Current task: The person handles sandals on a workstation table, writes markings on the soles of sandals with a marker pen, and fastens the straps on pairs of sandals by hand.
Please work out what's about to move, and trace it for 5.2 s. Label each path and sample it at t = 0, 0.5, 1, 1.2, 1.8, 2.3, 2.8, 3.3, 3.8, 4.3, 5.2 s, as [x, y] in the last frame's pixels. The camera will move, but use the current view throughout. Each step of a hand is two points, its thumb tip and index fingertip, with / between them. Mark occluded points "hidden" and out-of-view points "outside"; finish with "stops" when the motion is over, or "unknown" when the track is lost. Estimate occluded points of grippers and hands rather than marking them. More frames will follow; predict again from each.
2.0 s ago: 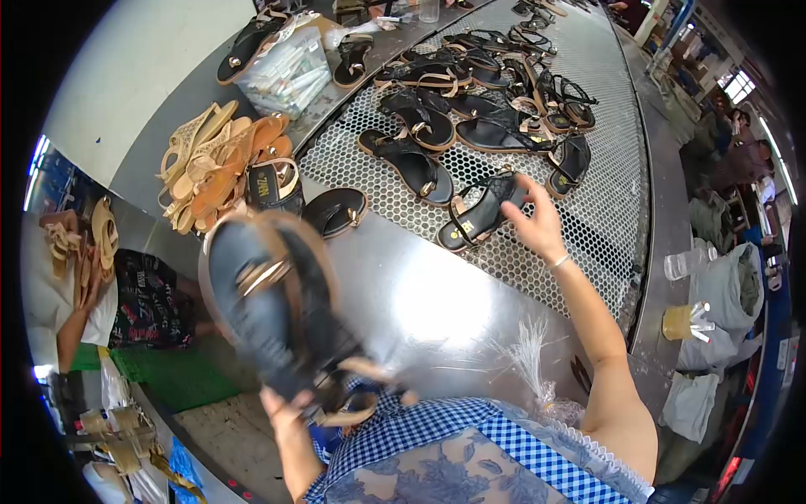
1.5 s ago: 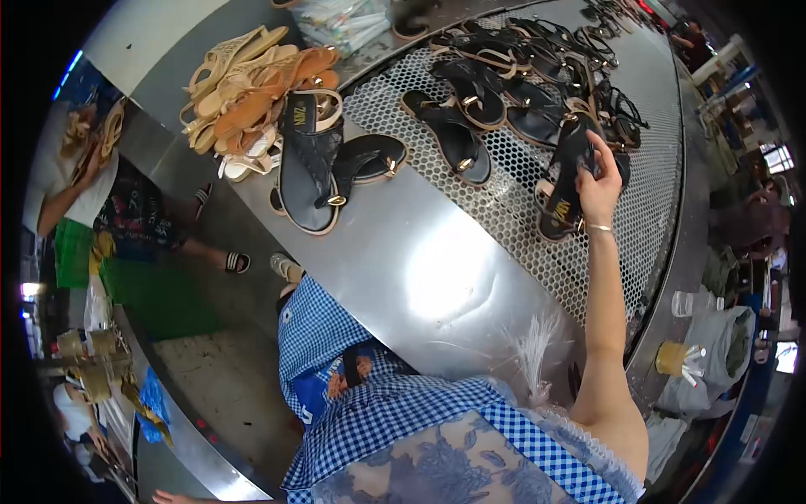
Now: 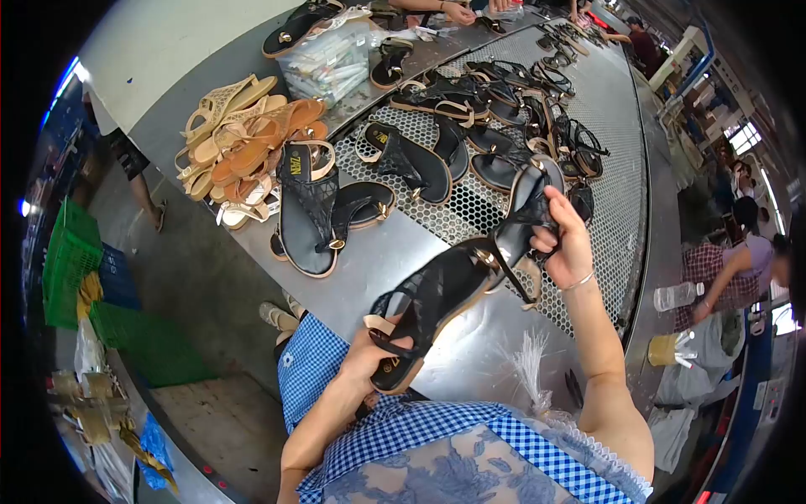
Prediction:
black lace thong sandal: [435, 309] [397, 277] [133, 370] hidden hidden hidden hidden hidden hidden hidden hidden
black lace thong sandal: [526, 217] [503, 242] [511, 190] [511, 190] [511, 190] [490, 211] [388, 201] [200, 332] hidden hidden hidden
black lace thong sandal: [581, 202] [581, 202] [581, 202] [581, 202] [623, 213] [604, 248] [465, 273] [456, 245] stops
black lace thong sandal: [409, 161] [409, 161] [409, 161] [409, 161] [409, 161] [409, 161] [409, 161] [409, 161] [409, 165] [473, 147] [302, 196]
left hand: [411, 341]/[409, 316] [391, 340]/[404, 306] [169, 438]/[152, 402] unknown
right hand: [554, 202]/[546, 192] [503, 247]/[495, 236] [542, 176]/[536, 142] [546, 169]/[544, 139] [626, 225]/[626, 216] [627, 246]/[617, 241] [501, 246]/[486, 236] [436, 186]/[451, 144] [426, 173]/[433, 152] [509, 166]/[501, 147] [486, 107]/[486, 129]

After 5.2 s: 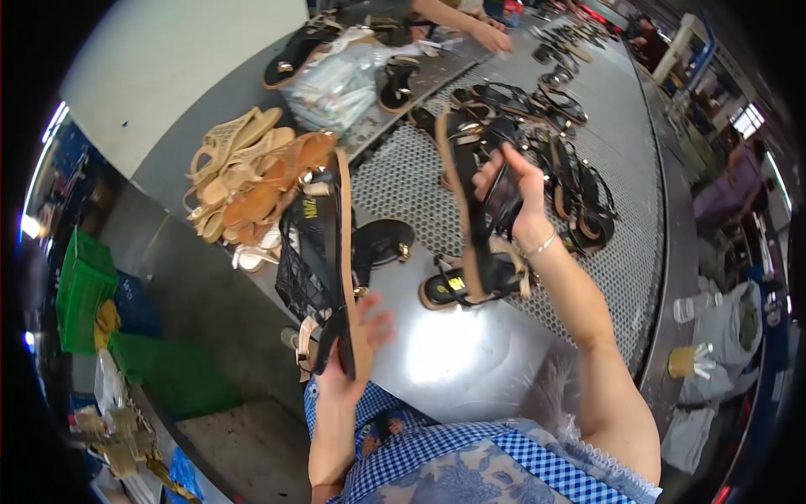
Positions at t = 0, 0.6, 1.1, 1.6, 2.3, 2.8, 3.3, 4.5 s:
black lace thong sandal: [469, 282] [469, 282] [469, 282] [491, 280] [437, 306] [421, 308] [421, 340] outside
black lace thong sandal: [322, 267] [287, 362] hidden hidden hidden hidden hidden hidden
black lace thong sandal: [592, 195] [592, 195] [592, 195] [634, 284] [379, 412] stops
left hand: [330, 320]/[357, 293] [268, 432]/[245, 410] [259, 424]/[248, 380] [464, 311]/[446, 295] [433, 347]/[400, 327] [423, 349]/[400, 339] [381, 378]/[348, 354] unknown
right hand: [506, 142]/[507, 168] [473, 229]/[465, 206] [602, 239]/[597, 246] [648, 286]/[641, 280] [460, 374]/[449, 343] [421, 367]/[403, 331] [512, 234]/[521, 206] [370, 252]/[330, 250]

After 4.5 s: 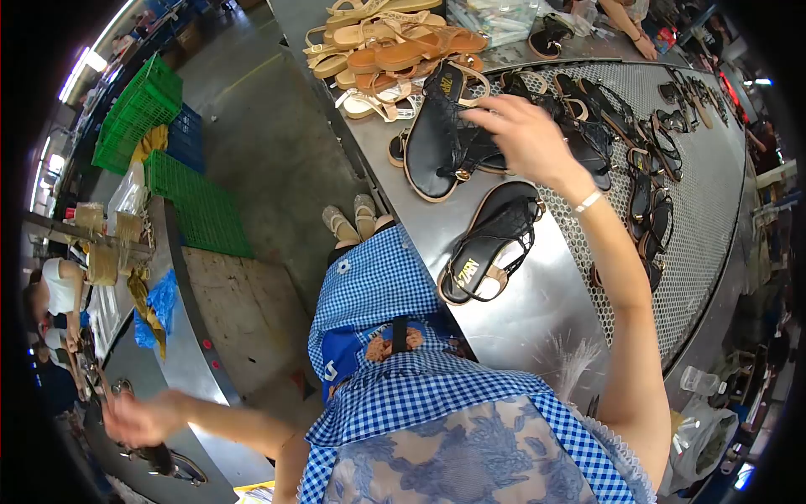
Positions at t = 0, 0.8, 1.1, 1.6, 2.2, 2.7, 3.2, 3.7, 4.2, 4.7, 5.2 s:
black lace thong sandal: [438, 130] [490, 105] [561, 128] [508, 176] [499, 193] [601, 235] [594, 251] [523, 236] [85, 359] hidden hidden
black lace thong sandal: [485, 151] [485, 151] [485, 151] [485, 151] [485, 151] [485, 151] [485, 151] [485, 151] [485, 151] [461, 154] [488, 173]
black lace thong sandal: [491, 242] [491, 242] [491, 242] [491, 242] [491, 242] [491, 242] [524, 233] [529, 214] [82, 348] hidden hidden
black lace thong sandal: hidden hidden hidden hidden hidden hidden hidden hidden [557, 157] [610, 171] [615, 243]
left hand: [113, 399]/[104, 402] [444, 311]/[447, 265] [508, 214]/[464, 116] [476, 211]/[483, 195] [469, 211]/[488, 220] [466, 288]/[441, 235] [458, 257]/[495, 250] [487, 276]/[449, 211] [98, 387]/[81, 361] [442, 177]/[438, 159] [461, 136]/[465, 155]
right hand: [502, 138]/[471, 114] [498, 101]/[500, 83] [621, 78]/[608, 70] [580, 149]/[564, 115] [582, 158]/[568, 147] [610, 193]/[604, 192] [604, 210]/[596, 207] [573, 198]/[546, 186] [511, 134]/[535, 118] [631, 172]/[634, 161] [649, 223]/[646, 211]

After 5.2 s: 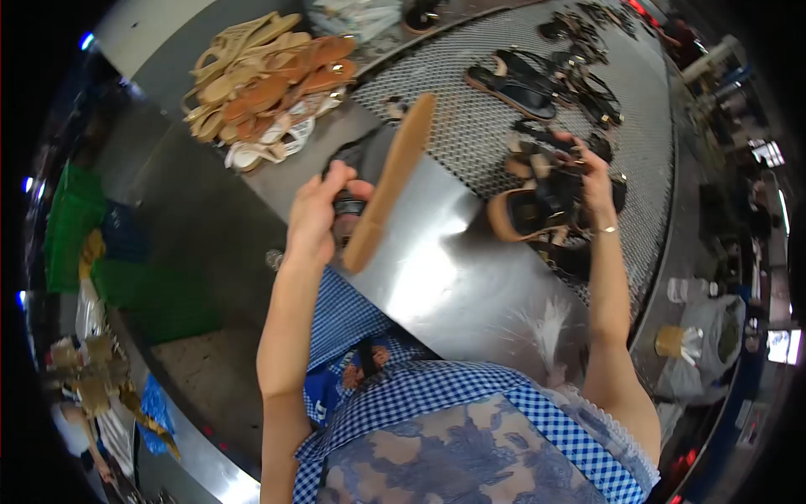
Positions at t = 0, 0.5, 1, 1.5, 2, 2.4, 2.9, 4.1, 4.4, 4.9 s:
black lace thong sandal: [382, 183] [329, 180] [329, 180] [329, 180] [325, 174] [341, 187] [349, 174] hidden hidden hidden
black lace thong sandal: [542, 202] [439, 197] [409, 180] [380, 203] [392, 184] [417, 182] [424, 181] hidden hidden hidden
black lace thong sandal: [549, 170] [455, 264] [455, 264] [455, 264] [455, 264] [455, 264] [455, 264] [455, 264] [455, 264] [433, 234]
black lace thong sandal: [510, 91] [510, 91] [510, 91] [510, 91] [510, 91] [510, 91] [510, 91] [476, 107] [508, 100] [485, 129]
black lace thong sandal: hidden hidden hidden [521, 87] [521, 87] [521, 87] [521, 87] [521, 87] [514, 94] [502, 104]
left hand: [337, 160]/[351, 176] [422, 221]/[396, 191] [400, 216]/[386, 204] [508, 357]/[516, 346] [337, 235]/[340, 234] [295, 212]/[301, 215] [362, 234]/[356, 204] unknown
right hand: [573, 167]/[566, 156] [505, 213]/[499, 191] [491, 285]/[497, 279] [522, 224]/[522, 227] [371, 234]/[372, 232] [385, 229]/[385, 224] [384, 227]/[383, 220] [479, 98]/[470, 104] [515, 102]/[519, 88] [501, 132]/[508, 119]

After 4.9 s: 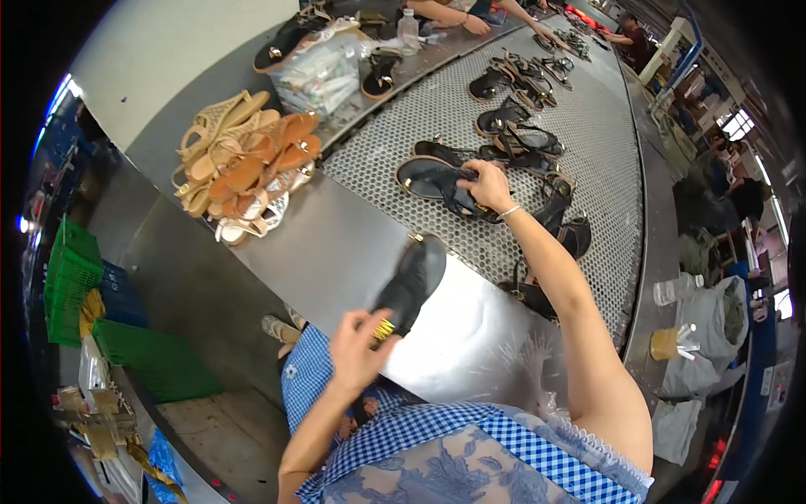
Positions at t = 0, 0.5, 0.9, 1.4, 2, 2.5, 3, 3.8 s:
black lace thong sandal: [405, 290] [306, 228] stops
black lace thong sandal: [443, 184] [440, 216] [397, 263] [374, 277] [374, 277] [374, 277] [374, 277] [378, 271]
black lace thong sandal: [456, 157] [502, 201] [489, 229] [440, 289] stops
left hand: [394, 342]/[385, 315] [444, 277]/[397, 220] [376, 274]/[387, 262] [459, 384]/[477, 377] [501, 396]/[514, 373] [504, 396]/[518, 372] [396, 300]/[417, 317] [391, 332]/[390, 330]
right hand: [460, 184]/[465, 170] [496, 231]/[472, 209] [520, 237]/[500, 240] [510, 335]/[515, 330] [500, 357]/[505, 352] [533, 305]/[527, 303] [473, 390]/[471, 373] [420, 325]/[417, 324]

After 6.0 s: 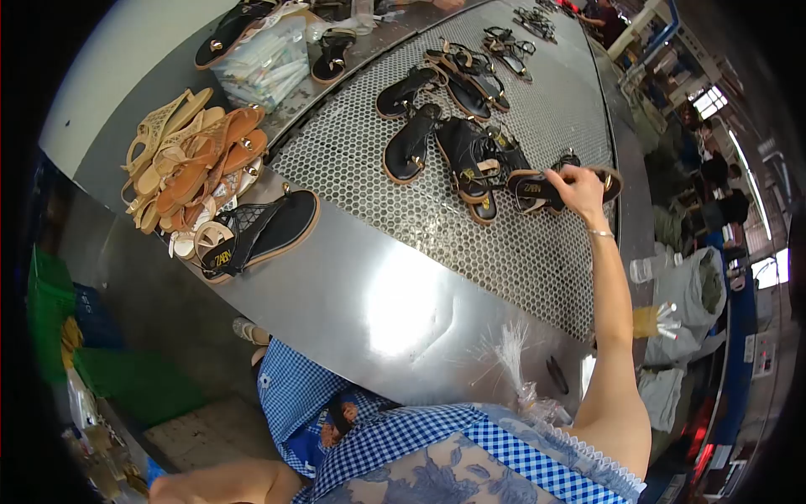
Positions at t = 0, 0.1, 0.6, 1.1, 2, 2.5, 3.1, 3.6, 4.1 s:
black lace thong sandal: hidden [565, 169] [518, 140] [434, 270] [376, 304] stops
black lace thong sandal: [462, 157] [462, 157] [472, 138] [364, 238] [312, 289] stops

